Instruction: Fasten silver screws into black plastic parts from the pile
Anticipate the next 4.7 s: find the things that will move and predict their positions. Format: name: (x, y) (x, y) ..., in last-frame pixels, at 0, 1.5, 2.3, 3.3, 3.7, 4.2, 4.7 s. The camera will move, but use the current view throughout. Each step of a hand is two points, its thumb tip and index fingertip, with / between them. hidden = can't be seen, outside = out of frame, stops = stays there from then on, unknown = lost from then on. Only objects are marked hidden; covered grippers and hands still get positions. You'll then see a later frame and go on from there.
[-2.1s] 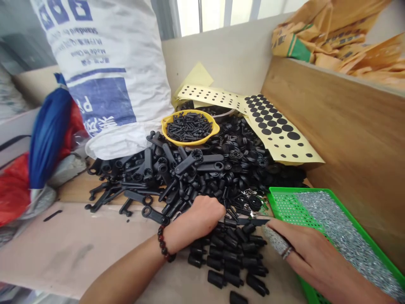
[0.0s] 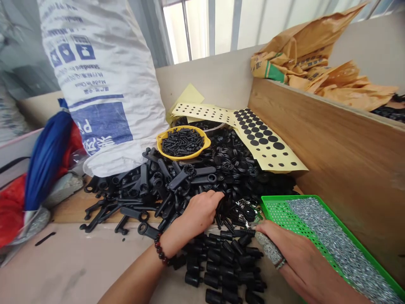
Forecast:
black plastic socket: hidden (247, 245) (249, 253) (255, 270) (257, 270) (251, 259) (251, 270)
left hand: (210, 206)/(220, 203) (250, 251)/(255, 240) (251, 257)/(256, 249) (264, 275)/(266, 265) (258, 277)/(267, 269) (254, 267)/(256, 259) (253, 276)/(257, 266)
right hand: (274, 249)/(256, 246) (268, 259)/(258, 261) (263, 269)/(263, 273) (283, 296)/(266, 290) (258, 270)/(268, 289) (264, 271)/(265, 287) (270, 288)/(262, 296)

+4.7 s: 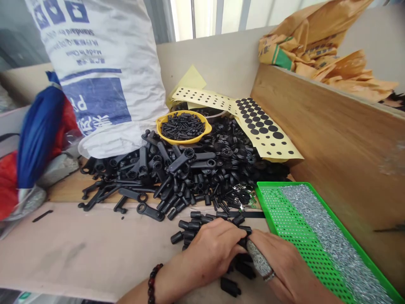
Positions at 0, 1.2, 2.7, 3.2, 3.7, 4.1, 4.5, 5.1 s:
black plastic socket: hidden hidden (233, 209) (239, 211) (240, 219) (243, 226) (244, 230) (239, 232)
left hand: (245, 245)/(248, 238) (205, 208)/(207, 211) (233, 217)/(239, 211) (241, 219)/(243, 213) (243, 225)/(246, 217) (246, 231)/(252, 222) (247, 232)/(251, 228) (243, 236)/(245, 230)
right hand: (258, 255)/(251, 261) (262, 223)/(245, 221) (251, 216)/(244, 220) (264, 216)/(245, 207) (260, 229)/(245, 222) (261, 230)/(252, 242) (258, 239)/(254, 245) (252, 240)/(243, 246)

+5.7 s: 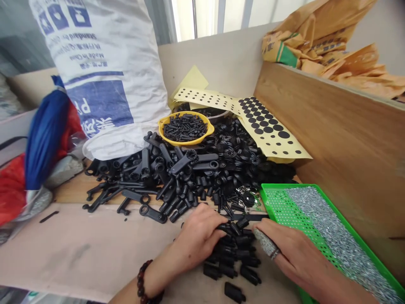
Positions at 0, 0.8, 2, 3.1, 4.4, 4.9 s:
black plastic socket: hidden hidden hidden (241, 219) (245, 231) (244, 233)
left hand: (224, 230)/(229, 227) (216, 210)/(222, 211) (216, 200)/(215, 198) (245, 217)/(243, 216) (244, 232)/(248, 229) (243, 232)/(247, 232)
right hand: (274, 244)/(254, 241) (252, 208)/(245, 211) (269, 219)/(253, 213) (258, 226)/(249, 233) (260, 241)/(254, 250) (256, 242)/(254, 256)

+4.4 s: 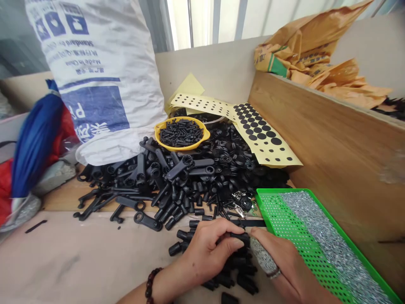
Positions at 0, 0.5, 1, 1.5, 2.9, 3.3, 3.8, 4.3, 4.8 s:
black plastic socket: (242, 240) (240, 241) (237, 241) (237, 244) (240, 248) (235, 243) (235, 245) (237, 246) (237, 255)
left hand: (241, 240)/(245, 237) (240, 241)/(243, 240) (238, 240)/(239, 238) (237, 244)/(241, 242) (236, 254)/(244, 254) (238, 244)/(236, 240) (236, 245)/(235, 242) (240, 252)/(245, 244) (239, 258)/(245, 252)
right hand: (257, 250)/(251, 259) (253, 251)/(251, 266) (249, 251)/(247, 264) (247, 249)/(250, 267) (251, 254)/(253, 269) (247, 249)/(245, 264) (247, 257)/(246, 271) (244, 250)/(252, 269) (252, 266)/(246, 273)

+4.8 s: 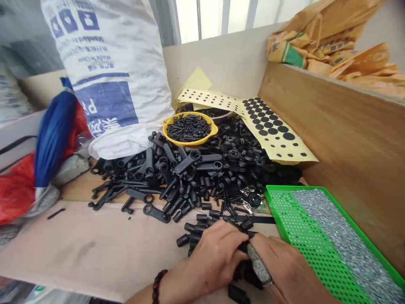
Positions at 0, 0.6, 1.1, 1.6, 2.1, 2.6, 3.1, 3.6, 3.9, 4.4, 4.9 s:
black plastic socket: (244, 247) (203, 238) hidden hidden hidden hidden hidden hidden hidden hidden hidden
black plastic socket: hidden hidden hidden hidden (217, 199) (238, 206) (244, 214) (250, 224) (252, 227) (252, 234) (253, 238)
left hand: (246, 249)/(253, 245) (202, 243)/(208, 235) (202, 211)/(207, 216) (203, 201)/(215, 194) (223, 198)/(221, 195) (239, 202)/(238, 204) (239, 204)/(243, 215) (247, 217)/(247, 223) (250, 222)/(249, 226) (258, 231)/(251, 230) (260, 236)/(252, 236)
right hand: (260, 258)/(254, 264) (257, 236)/(250, 240) (262, 212)/(247, 211) (252, 209)/(242, 212) (260, 213)/(245, 210) (267, 216)/(243, 212) (277, 222)/(262, 222) (272, 239)/(258, 243) (265, 235)/(260, 251) (265, 251)/(259, 260) (265, 252)/(260, 263)

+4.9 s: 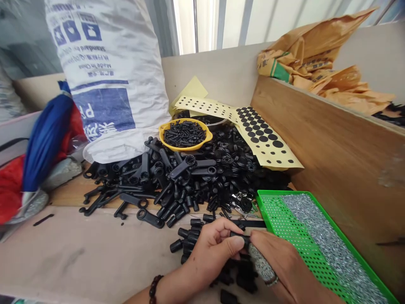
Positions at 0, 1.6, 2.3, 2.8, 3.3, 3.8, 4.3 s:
black plastic socket: (244, 241) (234, 235) hidden hidden hidden hidden hidden
black plastic socket: hidden hidden (174, 291) (192, 288) (190, 243) hidden hidden
left hand: (249, 239)/(243, 240) (235, 243)/(236, 237) (195, 232)/(198, 227) (182, 294)/(188, 295) (190, 248)/(191, 249) (217, 213)/(217, 219) (226, 205)/(228, 210)
right hand: (254, 255)/(250, 266) (276, 239)/(255, 231) unknown

